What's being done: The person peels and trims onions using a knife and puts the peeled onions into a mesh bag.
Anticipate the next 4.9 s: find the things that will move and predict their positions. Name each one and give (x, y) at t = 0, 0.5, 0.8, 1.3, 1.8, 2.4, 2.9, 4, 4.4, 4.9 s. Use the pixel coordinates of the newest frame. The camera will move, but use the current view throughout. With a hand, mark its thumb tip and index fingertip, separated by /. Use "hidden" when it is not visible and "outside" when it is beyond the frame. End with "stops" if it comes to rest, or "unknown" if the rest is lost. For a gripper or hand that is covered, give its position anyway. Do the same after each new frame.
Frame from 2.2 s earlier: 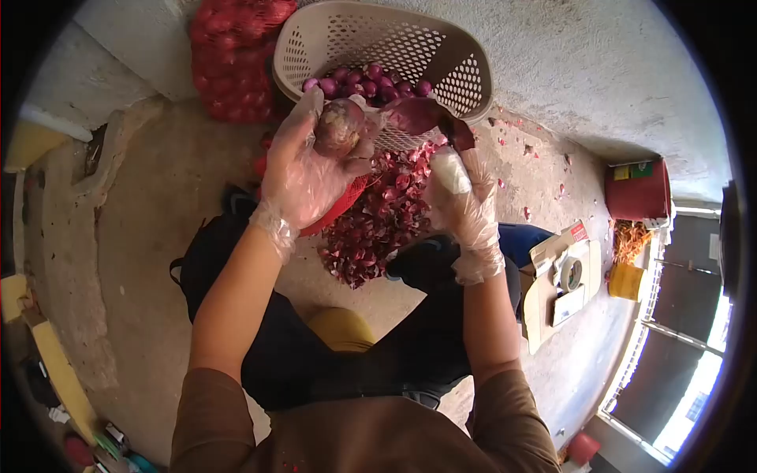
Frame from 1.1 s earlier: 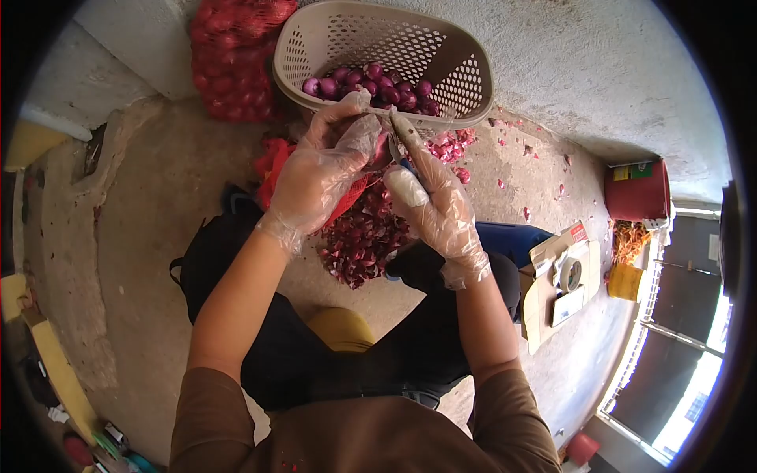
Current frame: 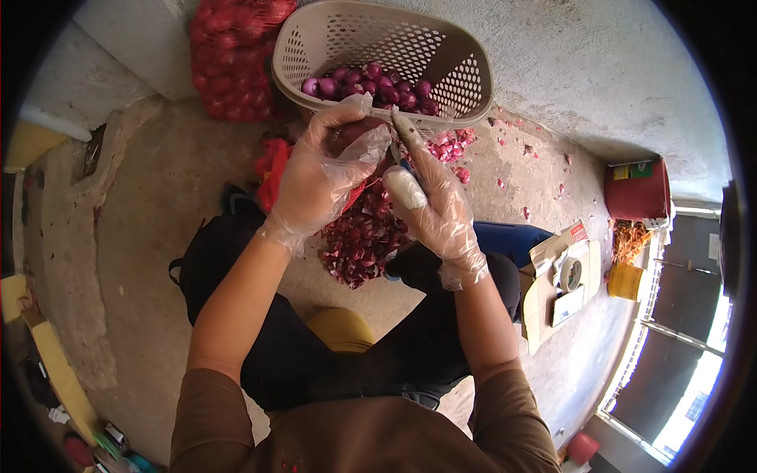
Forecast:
red onion: (360, 140) (359, 141) (355, 141) (363, 143) (350, 144) (341, 138) (341, 137) (361, 151) stops
small knife with blue handle: (400, 158) (417, 148) (393, 162) (403, 143) (407, 142) (399, 167) (396, 166) (408, 156) (395, 170) (401, 168)
left hand: (368, 164)/(362, 105) (357, 159)/(356, 102) (355, 155)/(355, 103) (340, 144)/(354, 99) (337, 134)/(371, 106) (305, 116)/(346, 106) (318, 117)/(348, 96) (332, 120)/(374, 104) (344, 124)/(373, 104) (350, 128)/(370, 107)
right hand: (389, 177)/(401, 125) (401, 163)/(406, 122) (382, 178)/(397, 121) (395, 162)/(397, 125) (398, 164)/(399, 123) (387, 192)/(383, 141) (383, 181)/(413, 113) (388, 175)/(408, 113) (380, 188)/(396, 119) (389, 180)/(407, 116)

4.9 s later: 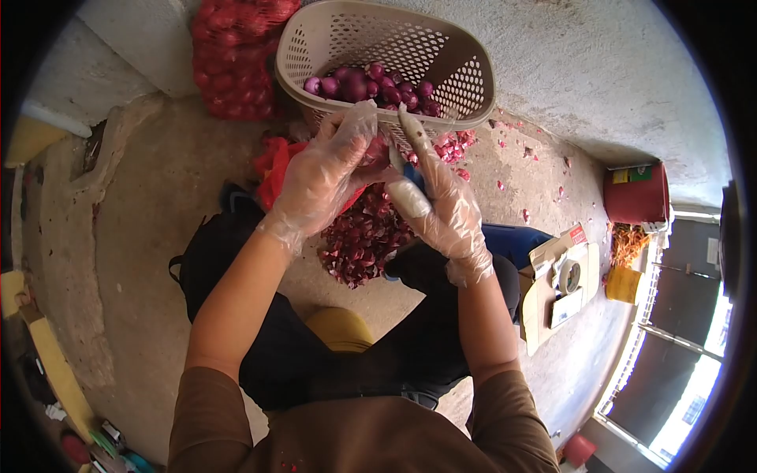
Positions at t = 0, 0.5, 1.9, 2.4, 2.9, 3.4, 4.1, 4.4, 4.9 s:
red onion: (368, 151) (374, 155) (363, 158) (366, 161) (364, 159) (354, 153) (353, 144) (354, 144) (363, 149)
small knife with blue handle: (406, 168) (414, 149) (393, 172) (401, 158) (399, 167) (395, 161) (383, 180) (389, 180) (390, 176)
left hand: (356, 127)/(376, 107) (362, 133)/(379, 111) (344, 155)/(365, 118) (356, 152)/(371, 122) (357, 150)/(372, 121) (333, 138)/(353, 100) (327, 117)/(354, 106) (331, 115)/(368, 101) (346, 126)/(366, 95)
right hand: (394, 181)/(413, 117) (400, 167)/(410, 116) (386, 193)/(390, 145) (392, 178)/(396, 138) (387, 185)/(392, 135) (388, 177)/(388, 141) (371, 205)/(384, 131) (376, 200)/(397, 122) (378, 195)/(390, 125)

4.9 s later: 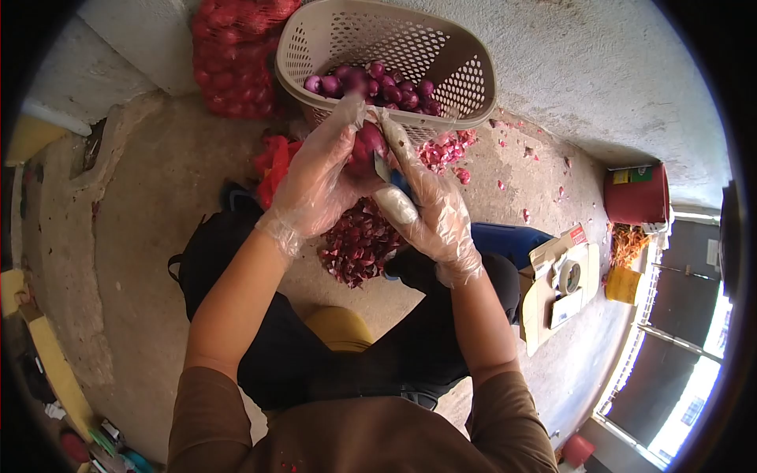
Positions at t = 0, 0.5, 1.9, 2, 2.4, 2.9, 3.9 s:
red onion: (364, 148) (366, 156) (354, 161) (353, 163) (356, 158) (347, 140) (362, 139)
small knife with blue handle: (392, 175) (400, 159) (379, 172) (378, 172) (388, 160) (424, 153) (393, 176)
left hand: (347, 125)/(368, 93) (346, 131)/(374, 101) (330, 141)/(361, 114) (330, 146)/(363, 114) (328, 120)/(363, 113) (320, 108)/(367, 104) (330, 104)/(367, 98)
right hand: (379, 195)/(392, 124) (390, 176)/(393, 127) (373, 191)/(369, 142) (371, 191)/(367, 143) (377, 177)/(376, 135) (402, 166)/(410, 118) (384, 196)/(403, 119)

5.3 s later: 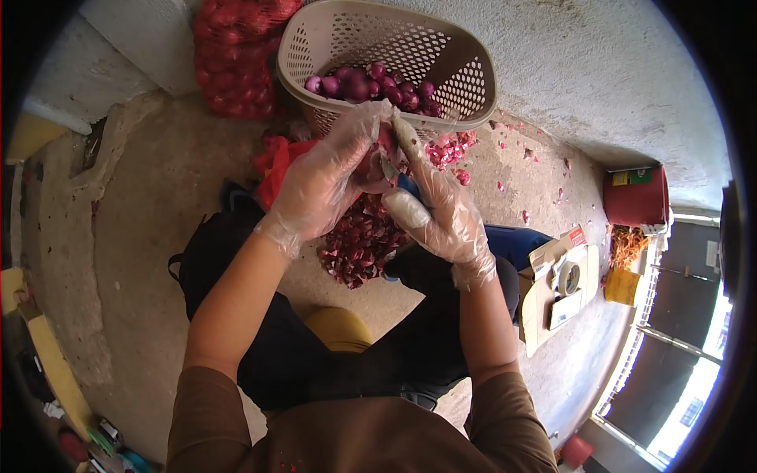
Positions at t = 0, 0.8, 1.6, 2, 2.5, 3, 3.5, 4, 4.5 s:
red onion: (371, 150) (375, 143) (362, 139) (372, 154) (363, 153) (350, 152) (366, 143) (368, 152) (373, 149)
small knife with blue handle: (399, 179) (425, 156) (399, 185) (397, 184) (401, 191) (401, 191) (396, 182) (402, 175) (402, 178)
left hand: (360, 130)/(388, 103) (359, 128)/(378, 100) (385, 150)/(374, 121) (375, 143)/(376, 123) (343, 116)/(348, 96) (309, 111)/(352, 98) (342, 118)/(357, 97) (358, 130)/(368, 109) (357, 128)/(369, 103)
right hand: (389, 200)/(405, 123) (402, 170)/(416, 114) (394, 200)/(402, 137) (394, 201)/(401, 138) (399, 210)/(396, 148) (398, 211)/(394, 139) (385, 201)/(409, 119) (391, 189)/(399, 123) (395, 192)/(407, 121)

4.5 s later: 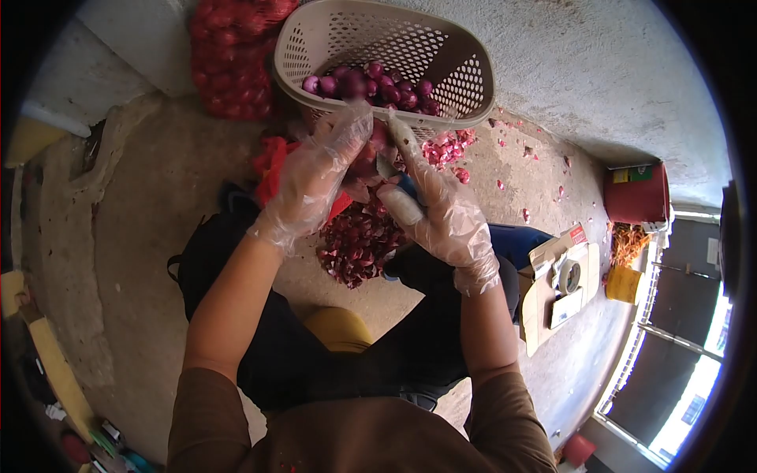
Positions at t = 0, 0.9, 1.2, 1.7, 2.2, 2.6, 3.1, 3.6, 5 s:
red onion: (368, 148) (366, 151) (374, 153) (378, 146) (380, 146) (360, 136) (387, 144) (379, 142) (367, 138)
small knife with blue handle: (397, 177) (401, 151) (408, 151) (415, 152) (473, 133) (421, 172) (432, 148) (422, 167) (410, 177)
left hand: (351, 128)/(363, 102) (365, 136)/(374, 106) (375, 149)/(381, 116) (380, 146)/(391, 113) (364, 142)/(371, 106) (373, 146)/(356, 91) (394, 175)/(376, 109) (393, 169)/(382, 105) (382, 163)/(363, 102)
right hand: (390, 191)/(401, 120) (392, 172)/(401, 118) (403, 171)/(409, 121) (410, 167)/(411, 122) (467, 146)/(474, 102) (402, 181)/(428, 106) (423, 167)/(427, 111) (408, 185)/(423, 115) (395, 195)/(418, 111)

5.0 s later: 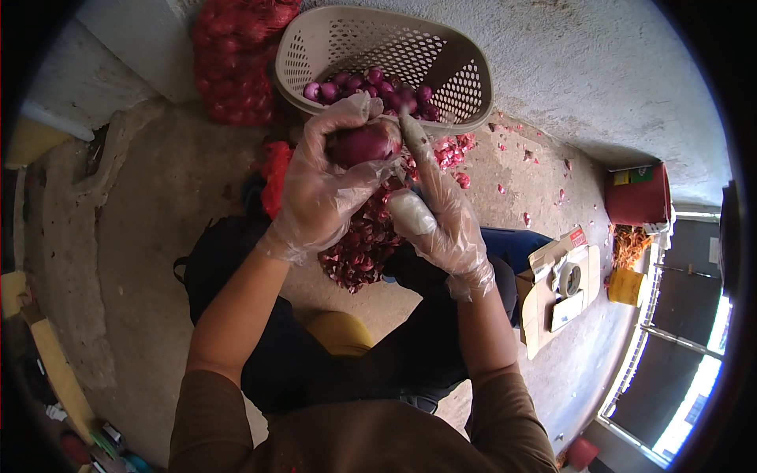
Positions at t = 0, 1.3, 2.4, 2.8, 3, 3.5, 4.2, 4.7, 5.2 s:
small knife with blue handle: (407, 182) (408, 177) (396, 179) (399, 183) (399, 183) (404, 162) (408, 181) (403, 164) (434, 147)
left hand: (379, 168)/(360, 109) (350, 144)/(379, 120) (346, 135)/(373, 105) (345, 137)/(376, 109) (345, 133)/(371, 104) (350, 138)/(377, 109) (351, 134)/(370, 102) (352, 134)/(375, 116) (349, 132)/(377, 110)
right hand: (392, 199)/(414, 117) (392, 190)/(418, 113) (383, 201)/(391, 129) (384, 203)/(405, 123) (385, 205)/(399, 127) (399, 187)/(402, 127) (394, 201)/(417, 119) (397, 185)/(402, 128) (426, 168)/(426, 120)

